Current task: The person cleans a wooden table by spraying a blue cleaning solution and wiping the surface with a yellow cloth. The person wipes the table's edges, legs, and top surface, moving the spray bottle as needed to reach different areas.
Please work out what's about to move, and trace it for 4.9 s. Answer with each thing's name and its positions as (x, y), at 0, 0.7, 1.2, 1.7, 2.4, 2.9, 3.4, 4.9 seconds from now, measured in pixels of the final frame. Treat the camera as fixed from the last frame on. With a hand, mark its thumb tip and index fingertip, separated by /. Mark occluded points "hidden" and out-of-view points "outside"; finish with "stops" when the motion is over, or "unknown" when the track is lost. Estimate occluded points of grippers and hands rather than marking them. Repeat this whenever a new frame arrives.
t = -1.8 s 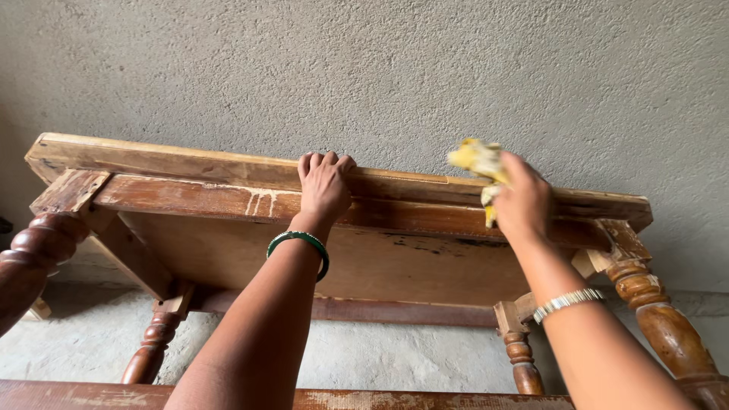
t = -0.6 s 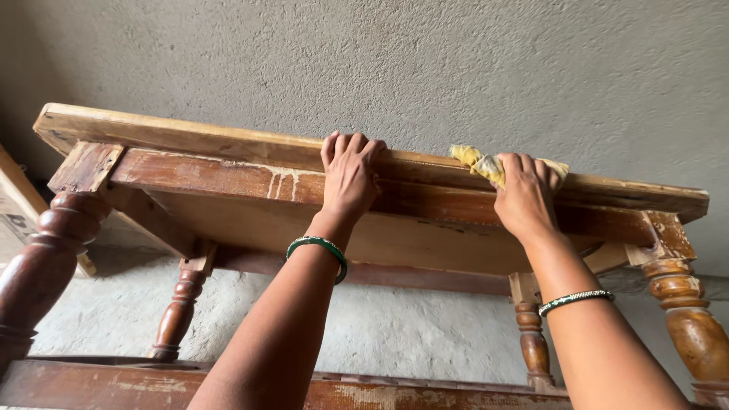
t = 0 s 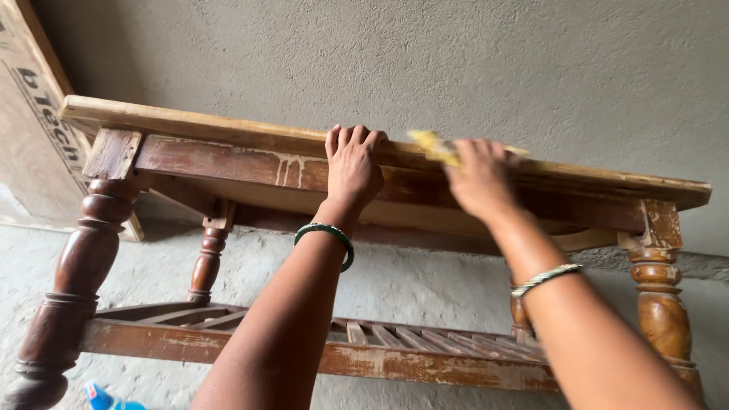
yellow cloth: (442, 149) (509, 146) (476, 145) (489, 145) (518, 163) (397, 141) (296, 119) (192, 105)
wooden table: (382, 211) (384, 186) (359, 189) (351, 195) (395, 231) (344, 214) (279, 196) (274, 217)
left hand: (372, 162)/(383, 137) (375, 161)/(385, 126) (360, 157)/(369, 117) (421, 124)/(405, 135) (419, 138)/(417, 149) (242, 118)/(251, 121) (202, 97)/(215, 104) (44, 393)/(70, 389)
right hand: (446, 164)/(451, 144) (503, 159)/(523, 143) (486, 147)/(495, 154) (487, 145)/(502, 151) (541, 176)/(545, 188) (397, 143)/(422, 155) (269, 134)/(322, 137) (183, 139)/(190, 87)

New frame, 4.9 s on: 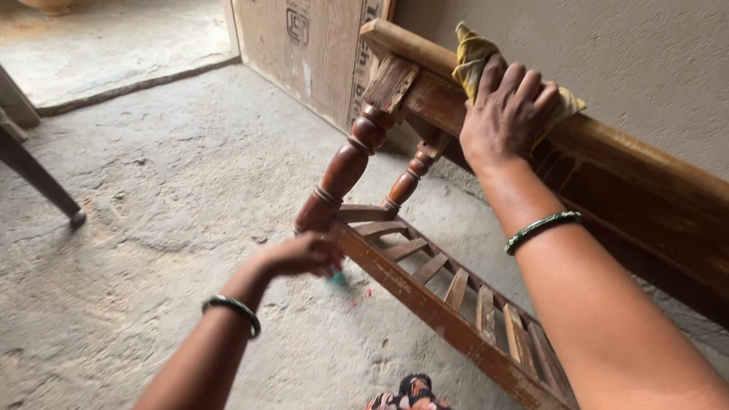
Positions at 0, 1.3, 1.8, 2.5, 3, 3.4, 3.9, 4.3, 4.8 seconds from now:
yellow cloth: (490, 74) (474, 83) (471, 76) (463, 85) (614, 149) (710, 191) (711, 195) (705, 199) (717, 195)
blue spray bottle: (337, 278) (337, 278) (337, 282) (312, 329) hidden (687, 69) (666, 173) outside outside
wooden table: (524, 199) (541, 197) (546, 190) (561, 214) (588, 230) (620, 246) (637, 255) (638, 250) (648, 240)
left hand: (331, 259)/(341, 262) (337, 245)/(333, 241) (330, 264)/(331, 264) (298, 296)/(299, 272) outside outside (623, 75)/(588, 67) (683, 48)/(653, 42) outside
right hand: (466, 104)/(499, 57) (465, 109)/(485, 65) (471, 108)/(487, 59) (480, 121)/(489, 67) (639, 179)/(645, 148) outside outside outside outside

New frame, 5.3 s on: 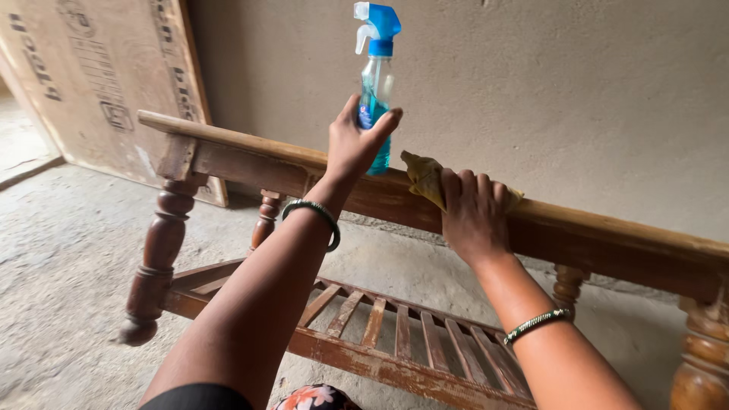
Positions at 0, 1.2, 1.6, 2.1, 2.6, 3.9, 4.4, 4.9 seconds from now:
yellow cloth: (431, 179) (590, 184) (600, 194) (721, 228) (606, 241) (570, 185) (566, 185) (563, 186)
blue spray bottle: (377, 97) (473, 158) (466, 163) (484, 166) (496, 169) (491, 182) (496, 191) (491, 269)
wooden table: (404, 222) (428, 216) (418, 210) (430, 215) (444, 221) (439, 219) (437, 218) (432, 220)
left hand: (396, 114)/(379, 114) (481, 181)/(458, 171) (472, 185)/(451, 171) (494, 187)/(468, 176) (505, 194)/(478, 181) (500, 209)/(473, 197) (505, 222)/(486, 190) (520, 273)/(474, 229)
right hand: (451, 199)/(448, 175) (603, 202)/(606, 179) (624, 217)/(619, 179) (669, 247)/outside (622, 271)/(621, 227) (583, 200)/(583, 174) stops

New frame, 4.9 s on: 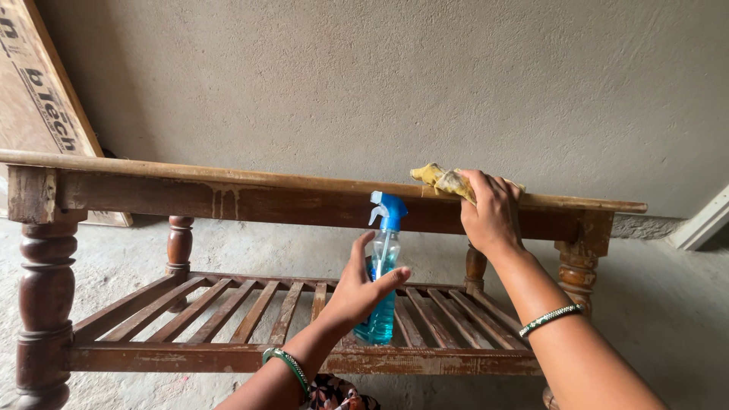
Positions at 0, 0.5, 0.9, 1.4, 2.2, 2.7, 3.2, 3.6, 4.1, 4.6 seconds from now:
yellow cloth: (451, 182) (508, 228) (516, 234) (515, 234) (520, 245) (428, 238) (396, 245) (478, 235) (448, 241) (451, 243)
blue spray bottle: (383, 269) (429, 302) (439, 299) (459, 307) (416, 286) (320, 284) (320, 215) (359, 216) (362, 219) (365, 217)
wooden table: (336, 222) (353, 233) (353, 233) (353, 233) (353, 233) (353, 233) (333, 240) (337, 239) (341, 241) (344, 238)
left hand: (408, 270)/(372, 230) (447, 301)/(430, 268) (445, 285)/(420, 260) (488, 277)/(481, 264) (449, 264)/(440, 248) (350, 265)/(345, 241) (341, 220)/(318, 165) (369, 223)/(357, 182) (371, 227)/(360, 187) (374, 229)/(363, 190)
right hand: (468, 196)/(462, 173) (524, 239)/(530, 228) (531, 239)/(536, 239) (528, 239)/(532, 242) (533, 251)/(539, 249) (442, 248)/(443, 230) (402, 262)/(392, 237) (474, 258)/(479, 238) (471, 256)/(459, 239) (470, 271)/(458, 245)

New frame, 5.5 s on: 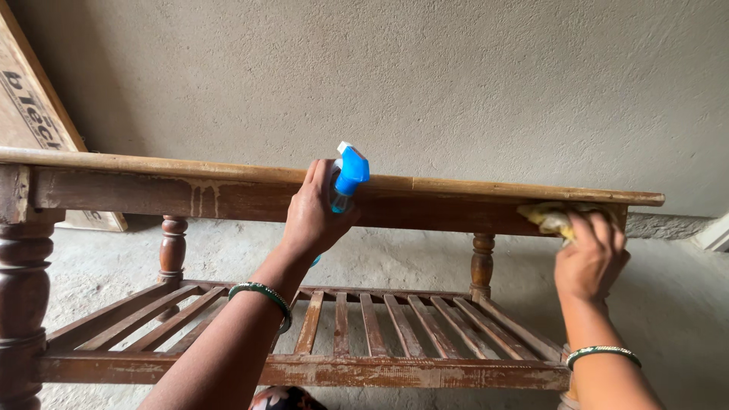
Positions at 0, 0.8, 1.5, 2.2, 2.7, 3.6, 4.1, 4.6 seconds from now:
yellow cloth: (560, 219) (387, 218) (301, 214) (198, 204) (231, 205) (293, 207) (420, 222) (533, 243)
blue spray bottle: (339, 198) (324, 197) (134, 171) (110, 167) (104, 168) (176, 170) (239, 183) (347, 212)
wooden table: (330, 222) (313, 224) (279, 211) (233, 209) (234, 211) (292, 225) (328, 227) (332, 237)
left hand: (356, 208)/(339, 169) (346, 207)/(330, 169) (147, 171)/(128, 140) (127, 176)/(105, 128) (116, 173)/(109, 142) (189, 181)/(174, 141) (257, 204)/(243, 150) (361, 219)/(345, 181)
right hand: (576, 243)/(567, 221) (412, 237)/(392, 211) (323, 228)/(309, 209) (234, 215)/(200, 190) (174, 205)/(157, 188) (328, 229)/(294, 199) (458, 239)/(429, 214) (566, 257)/(542, 235)

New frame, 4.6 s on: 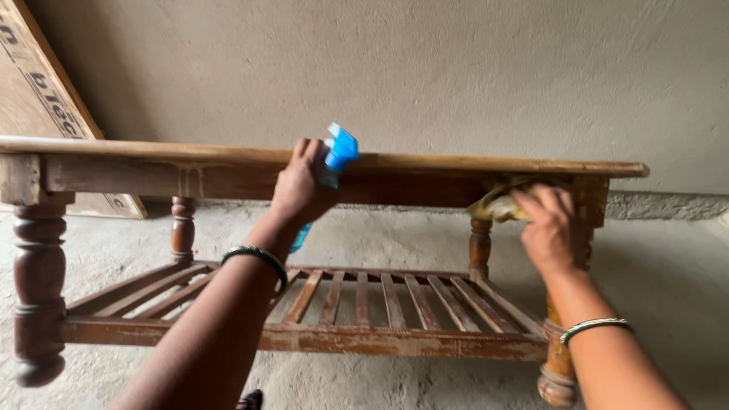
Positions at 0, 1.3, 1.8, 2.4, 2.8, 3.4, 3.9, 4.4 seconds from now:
yellow cloth: (508, 202) (563, 303) (542, 208) (374, 209) (374, 209) (372, 211) (288, 191) (259, 177)
blue spray bottle: (328, 177) (325, 194) (321, 190) (309, 185) (302, 186) (258, 188) (231, 163) (86, 134)
wooden table: (319, 205) (336, 231) (328, 224) (315, 224) (312, 228) (294, 233) (239, 197) (193, 187)
left hand: (341, 183)/(324, 147) (345, 214)/(326, 169) (339, 208)/(321, 165) (342, 206)/(313, 165) (322, 200)/(306, 158) (276, 196)/(257, 155) (250, 176)/(234, 133) (96, 149)/(76, 114)
right hand: (540, 213)/(516, 193) (594, 331)/(563, 306) (542, 225)/(554, 206) (401, 223)/(379, 195) (404, 226)/(385, 196) (405, 230)/(385, 204) (322, 213)/(295, 182) (285, 197)/(263, 167)

